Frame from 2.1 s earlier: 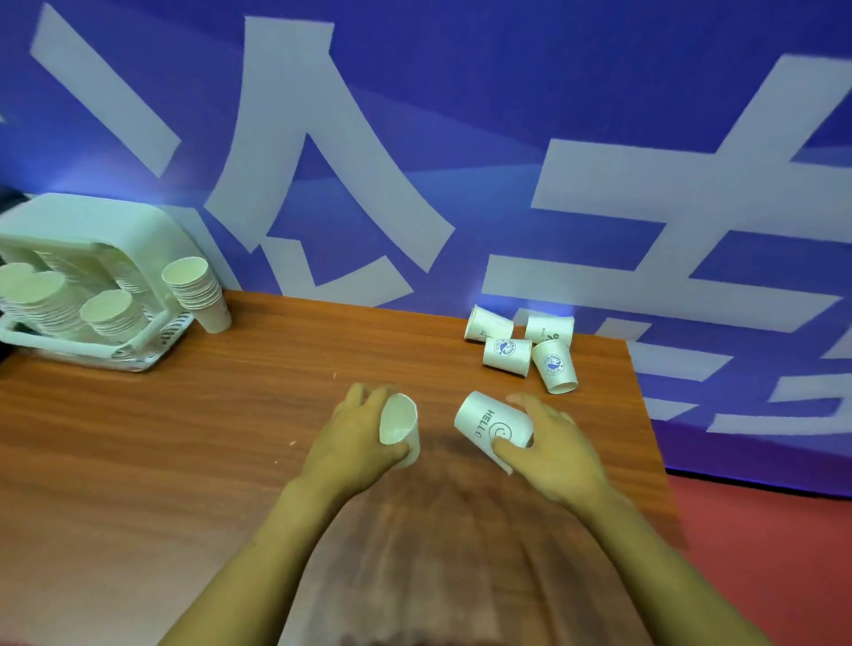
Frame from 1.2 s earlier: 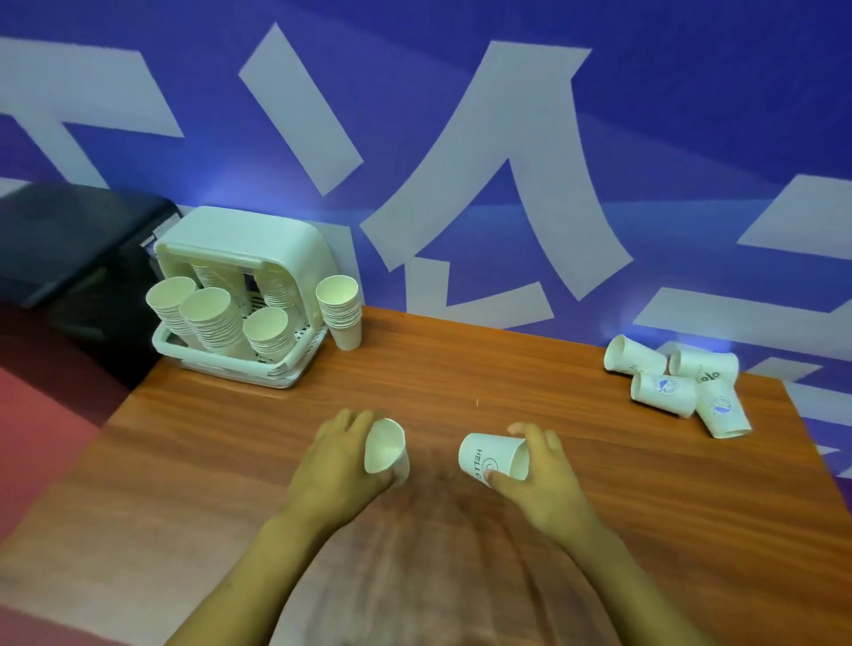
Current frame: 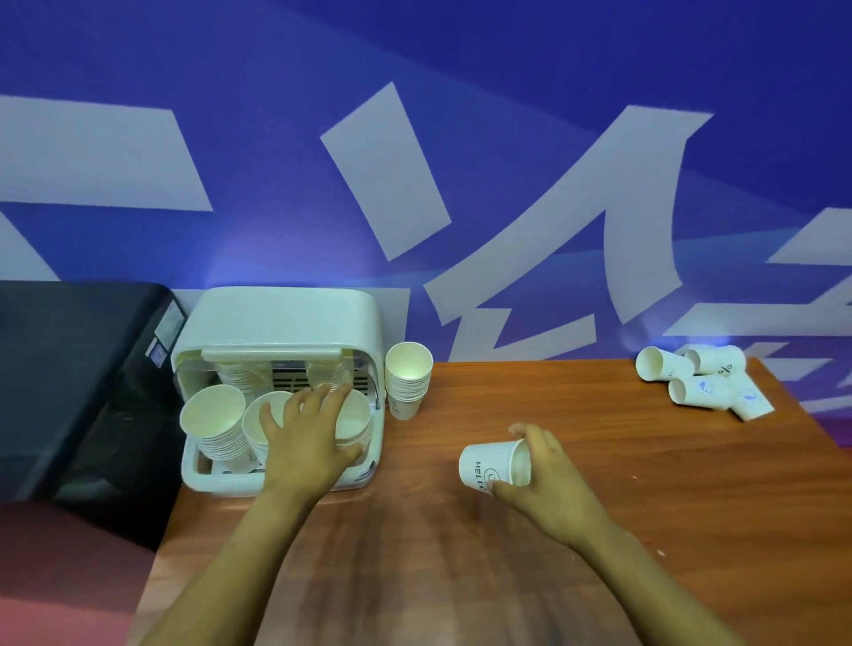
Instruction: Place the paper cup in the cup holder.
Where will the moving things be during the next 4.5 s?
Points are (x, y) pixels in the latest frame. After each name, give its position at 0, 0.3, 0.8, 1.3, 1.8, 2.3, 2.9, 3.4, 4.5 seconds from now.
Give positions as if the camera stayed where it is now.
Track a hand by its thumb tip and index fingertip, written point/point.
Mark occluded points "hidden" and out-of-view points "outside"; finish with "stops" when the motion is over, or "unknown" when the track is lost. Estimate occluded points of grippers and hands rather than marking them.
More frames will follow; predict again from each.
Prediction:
paper cup with HELLO print: (495, 465) (459, 458) (349, 406) (344, 418) stops
paper cup with small dark print: (663, 365) (663, 365) (663, 365) (663, 365) (663, 365) (663, 365) (663, 365) (671, 366) (655, 401)
paper cup with blue logo: (700, 392) (700, 392) (700, 392) (700, 392) (700, 392) (700, 392) (700, 392) (697, 390) (724, 407)
left hand: (364, 438)/(346, 378) (337, 451)/(327, 393) (300, 464)/(286, 408) (309, 465)/(294, 407) (461, 512)/(452, 456) (679, 490)/(661, 439) (717, 416)/(700, 379) (678, 377)/(674, 343) (696, 416)/(654, 369)
right hand: (488, 486)/(504, 430) (448, 486)/(475, 426) (334, 425)/(345, 366) (353, 461)/(362, 390) (511, 520)/(506, 481) (729, 484)/(703, 453) (752, 421)/(732, 393) (717, 404)/(703, 365) (751, 433)/(750, 392)

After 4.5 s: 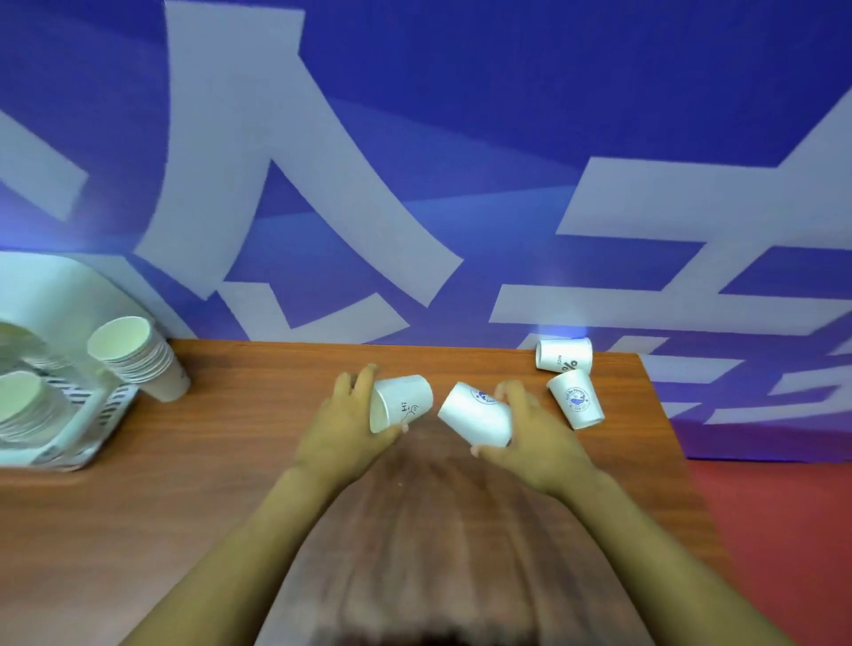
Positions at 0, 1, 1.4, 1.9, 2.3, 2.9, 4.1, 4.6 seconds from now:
paper cup with small dark print: (402, 401) (93, 489) outside outside (17, 399) (17, 399) hidden hidden
paper cup with blue logo: (477, 414) (185, 467) (72, 462) (95, 433) (108, 430) outside outside outside
left hand: (407, 423)/(379, 363) (47, 508)/(57, 434) outside outside outside/(2, 363) outside (238, 499)/(250, 428) (480, 482)/(479, 420)
right hand: (473, 449)/(494, 398) (135, 500)/(182, 413) (6, 488)/(48, 394) (40, 453)/(74, 370) (60, 444)/(98, 366) outside (315, 509)/(327, 460) (540, 488)/(537, 440)

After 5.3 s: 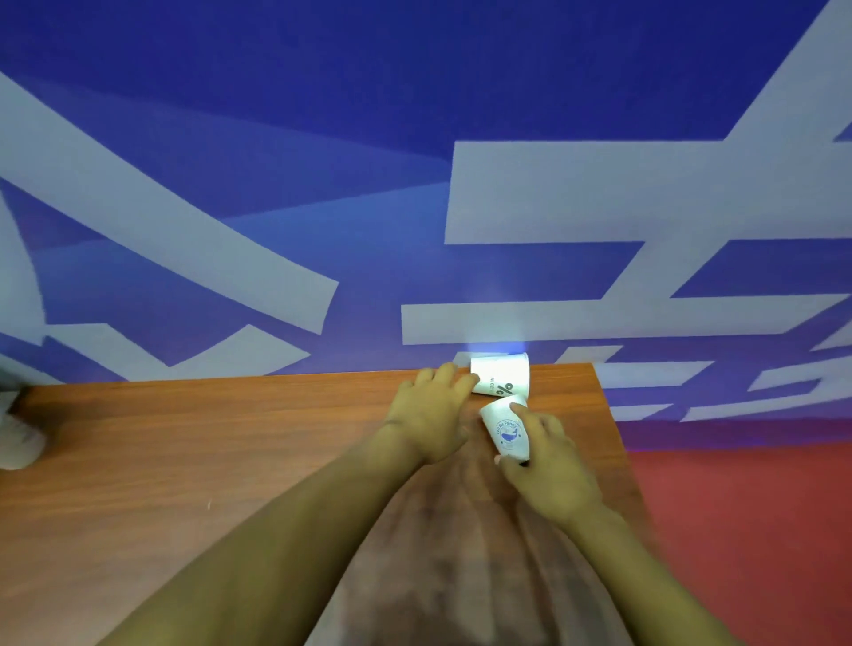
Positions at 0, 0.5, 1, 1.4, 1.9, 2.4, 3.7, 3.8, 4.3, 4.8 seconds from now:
paper cup with percent sign: (499, 374) (518, 376) (462, 413) (364, 504) (158, 627) outside outside outside outside hidden
paper cup with blue logo: (507, 429) (520, 437) (522, 456) (475, 477) (355, 575) outside outside outside outside outside
left hand: (466, 419)/(477, 366) (503, 394)/(510, 346) (456, 437)/(455, 388) (370, 562)/(355, 470) outside/(147, 574) outside outside outside outside outside
right hand: (497, 452)/(514, 401) (513, 447)/(537, 389) (512, 476)/(535, 414) (451, 525)/(479, 435) (280, 637)/(347, 532) outside outside outside outside outside

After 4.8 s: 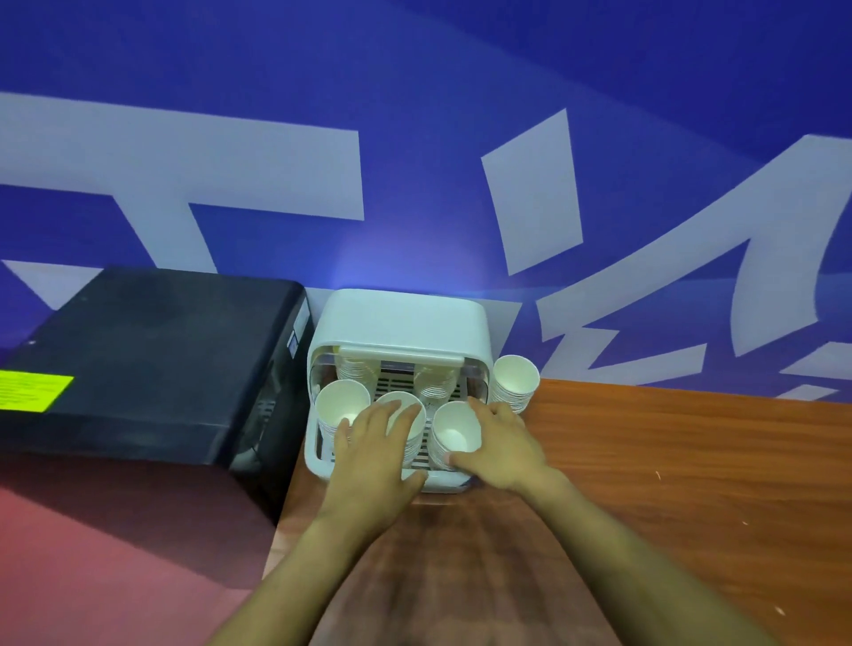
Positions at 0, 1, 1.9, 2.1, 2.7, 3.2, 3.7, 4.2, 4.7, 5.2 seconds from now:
paper cup with blue logo: (455, 428) hidden (423, 389) (423, 389) (423, 389) hidden hidden hidden hidden hidden
stack of paper cups: (513, 385) (513, 385) (514, 383) (515, 381) (551, 416) (473, 421) (457, 439) (458, 438) (442, 429) (443, 437)
stack of paper cups: (453, 440) (429, 398) (428, 391) (428, 391) (428, 391) (428, 391) (428, 391) (428, 389) (415, 387) (405, 388)
left hand: (428, 462)/(416, 393) (421, 410)/(413, 360) (527, 432)/(541, 384) (524, 408)/(533, 356) (554, 428)/(567, 371) (464, 440)/(482, 393) (435, 444)/(447, 394) (427, 416)/(429, 399) (412, 396)/(408, 388) (400, 409)/(401, 404)
right hand: (447, 453)/(467, 396) (430, 427)/(434, 387) (523, 411)/(538, 371) (522, 424)/(523, 375) (531, 444)/(538, 396) (458, 455)/(470, 399) (455, 470)/(469, 425) (456, 449)/(467, 395) (424, 428)/(432, 381) (418, 413)/(424, 383)

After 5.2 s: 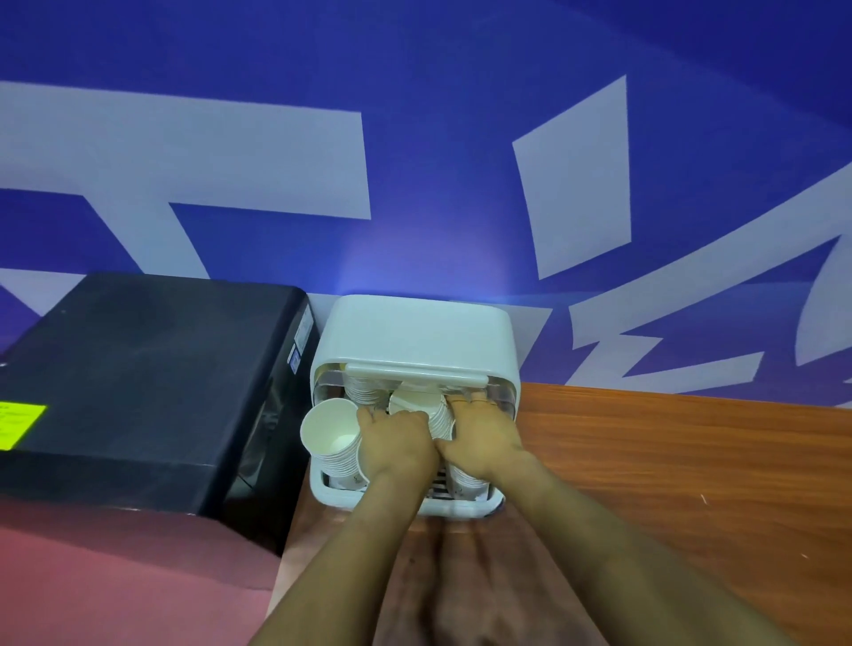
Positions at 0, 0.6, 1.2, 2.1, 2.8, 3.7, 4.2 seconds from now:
stack of paper cups: (463, 464) (467, 466) (461, 458) (455, 443) (452, 437) (451, 448) (451, 448)
stack of paper cups: (421, 409) (423, 401) (409, 395) stops
stack of paper cups: (365, 461) (365, 461) (414, 452) (406, 434) stops
stack of paper cups: (334, 440) (334, 440) (342, 434) (341, 426) (343, 412) (300, 478) (300, 478)
clear cup holder lid with white handle: (415, 374) (415, 374) (415, 374) (415, 374) (415, 374) (430, 375) (425, 447)
left hand: (414, 433)/(416, 426) (428, 409)/(422, 395) (421, 475)/(422, 402) (356, 479)/(377, 420) (361, 427)/(378, 386) (394, 382)/(411, 341) (388, 440)/(405, 422)
right hand: (435, 438)/(441, 401) (442, 445)/(457, 416) (439, 443)/(453, 405) (460, 459)/(466, 391) (455, 445)/(471, 382) (466, 404)/(459, 347) (468, 467)/(449, 445)

